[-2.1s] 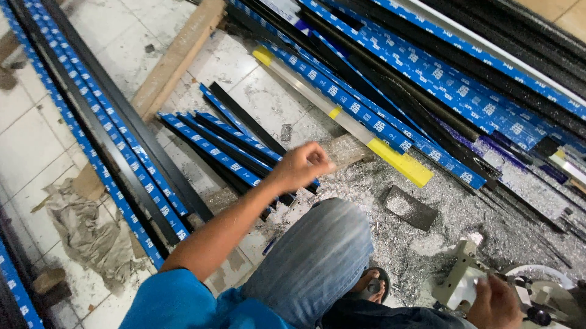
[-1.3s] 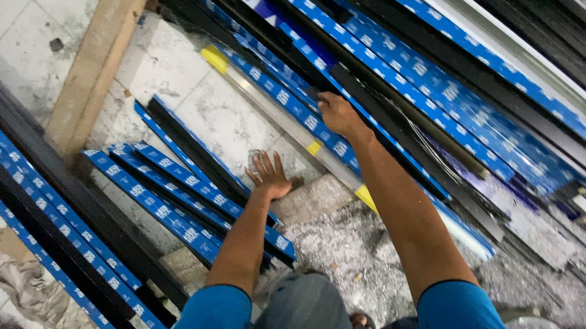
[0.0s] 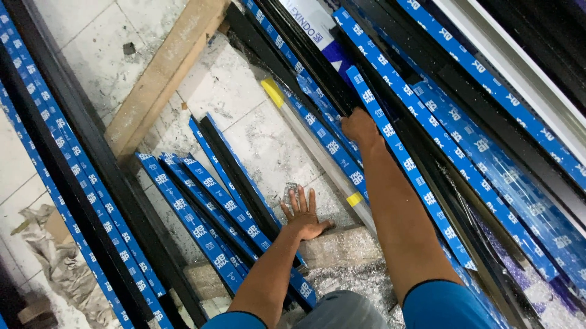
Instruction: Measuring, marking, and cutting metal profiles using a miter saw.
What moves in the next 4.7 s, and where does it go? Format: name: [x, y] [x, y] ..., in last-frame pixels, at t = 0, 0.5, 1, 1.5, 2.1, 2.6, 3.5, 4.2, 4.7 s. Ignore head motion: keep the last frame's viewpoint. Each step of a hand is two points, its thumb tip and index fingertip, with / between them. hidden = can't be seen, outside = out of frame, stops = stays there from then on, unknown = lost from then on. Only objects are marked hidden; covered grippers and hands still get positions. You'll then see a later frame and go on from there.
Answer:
long black metal profile with blue film: [320, 96] [325, 96] [341, 125] [362, 296] outside outside outside outside outside
left hand: [330, 222]/[312, 191] [332, 221]/[311, 190] [337, 225]/[312, 192] [323, 222]/[303, 200] outside outside outside outside outside
right hand: [344, 120]/[352, 115] [352, 118]/[354, 113] [377, 171]/[377, 176] outside outside outside outside outside outside

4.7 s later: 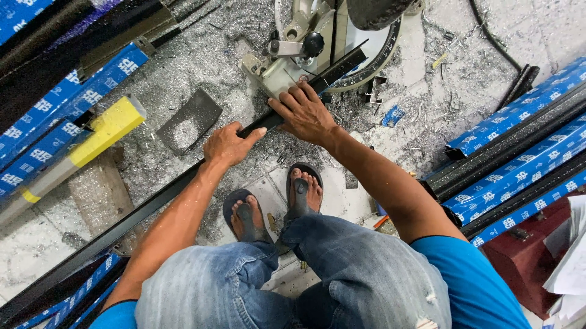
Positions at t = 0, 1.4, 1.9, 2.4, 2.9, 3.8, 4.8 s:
long black metal profile with blue film: [188, 177] [184, 150] [185, 148] [180, 164] [173, 168] [179, 165] [181, 163]
left hand: [266, 132]/[244, 141] [287, 76]/[261, 66] [287, 72]/[260, 65] [290, 76]/[259, 62] [292, 75]/[259, 59] [288, 76]/[254, 58] [283, 80]/[255, 64]
right hand: [281, 127]/[269, 99] [305, 87]/[323, 54] [312, 76]/[333, 28] [317, 62]/[315, 45] [309, 52]/[318, 36] [311, 54]/[313, 35] outside

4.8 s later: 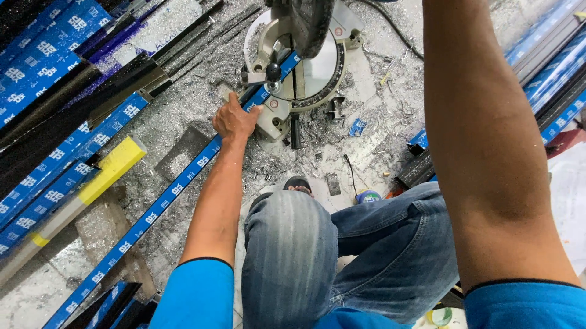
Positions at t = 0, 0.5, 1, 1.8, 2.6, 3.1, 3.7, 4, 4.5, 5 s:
long black metal profile with blue film: [179, 185] [179, 186] [186, 179] [189, 178] [194, 173] [191, 175] [186, 184] [189, 181] [185, 180] [190, 179]
miter saw with teal motor: [307, 32] [325, 29] [337, 32] [347, 35] [348, 34] [344, 41] [338, 46] [337, 45] [348, 30] [339, 24]
right hand: [337, 15]/outside [351, 29]/outside [347, 67]/[380, 22] [344, 73]/[375, 32] [343, 78]/[373, 39] [337, 87]/[361, 59] [336, 90]/[358, 66] [333, 97]/[352, 70] [344, 72]/[368, 33] unknown

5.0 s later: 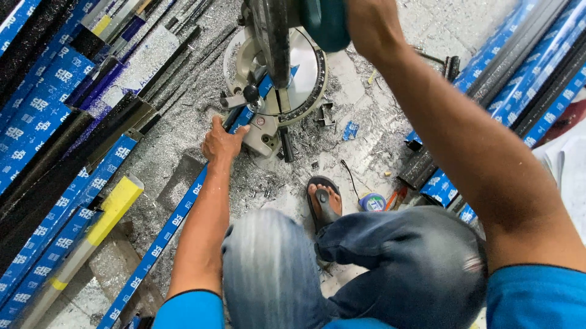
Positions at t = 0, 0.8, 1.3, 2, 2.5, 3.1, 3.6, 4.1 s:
short black metal profile piece: [233, 117] [229, 115] [227, 118] [229, 118] [229, 118] [286, 113] hidden hidden
miter saw with teal motor: [291, 48] [274, 42] stops
small metal offcut: [293, 72] [348, 54] hidden hidden hidden hidden hidden hidden
left hand: [245, 126]/[219, 122] [243, 126]/[217, 120] [243, 131]/[215, 121] [237, 143]/[221, 139] [238, 150]/[224, 143] [252, 157]/[247, 161] [248, 162]/[234, 160] [247, 163]/[237, 158]

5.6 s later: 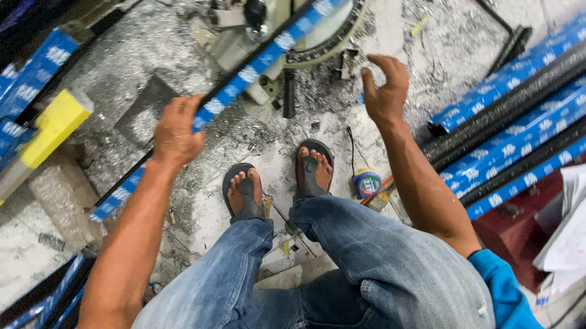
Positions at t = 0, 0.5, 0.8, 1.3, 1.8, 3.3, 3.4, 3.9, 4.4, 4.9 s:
long black metal profile with blue film: [252, 71] [249, 67] [245, 73] [245, 73] [245, 73] [253, 63] [252, 65] [253, 67] [254, 63] [236, 82]
short black metal profile piece: hidden [217, 82] [222, 71] [222, 71] hidden [225, 72] [225, 73] [233, 75] [230, 83] [215, 89]
yellow and blue tape measure: [367, 185] [365, 183] [356, 157] [265, 154] [212, 188] [217, 153] [216, 152] [223, 153] [220, 160] [209, 161]
orange pencil: [377, 190] [377, 190] [377, 190] [377, 190] [377, 190] [377, 190] [377, 190] [377, 190] [399, 209] [361, 172]
left hand: [197, 132]/[202, 95] [212, 110]/[194, 107] [246, 125]/[213, 90] [277, 171]/[275, 114] [244, 186]/[235, 177] [216, 126]/[189, 103] [213, 123]/[190, 100] [210, 121]/[194, 101] stops
right hand: [362, 72]/[366, 61] [355, 189]/[350, 170] [348, 167]/[351, 145] [284, 145]/[277, 133] [374, 85]/[366, 84] [354, 8]/[350, 9] [361, 24]/[359, 20] [378, 171]/[379, 163] [381, 194]/[393, 187] [368, 153]/[362, 138]

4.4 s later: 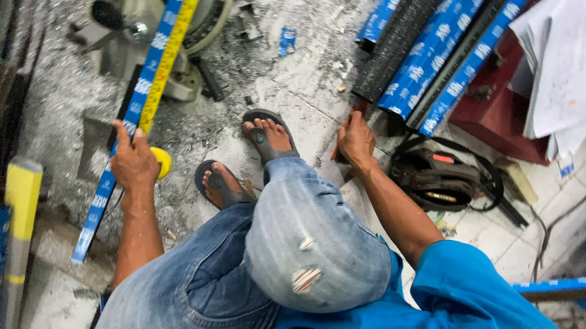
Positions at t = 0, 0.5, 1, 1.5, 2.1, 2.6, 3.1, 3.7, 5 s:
long black metal profile with blue film: [154, 59] [140, 85] [147, 75] [149, 76] [150, 76] [150, 73] [150, 73] [144, 73] [155, 67]
short black metal profile piece: [132, 88] [110, 99] [109, 86] [111, 87] [113, 86] [113, 84] [114, 86] [105, 94] hidden
yellow and blue tape measure: [158, 163] [155, 162] [146, 162] [158, 160] [159, 160] [159, 161] [160, 161] [155, 163] [167, 162]
orange pencil: [342, 135] [271, 112] [71, 25] [94, 28] [102, 28] [105, 27] [103, 26] [97, 39] [110, 23]
right hand: [341, 130]/[350, 118] [299, 95]/[288, 84] [142, 33]/[154, 43] [148, 54]/[153, 58] [150, 53]/[156, 55] [151, 54]/[158, 56] [149, 53]/[157, 56] [155, 56]/[154, 58] [160, 60]/[165, 57]

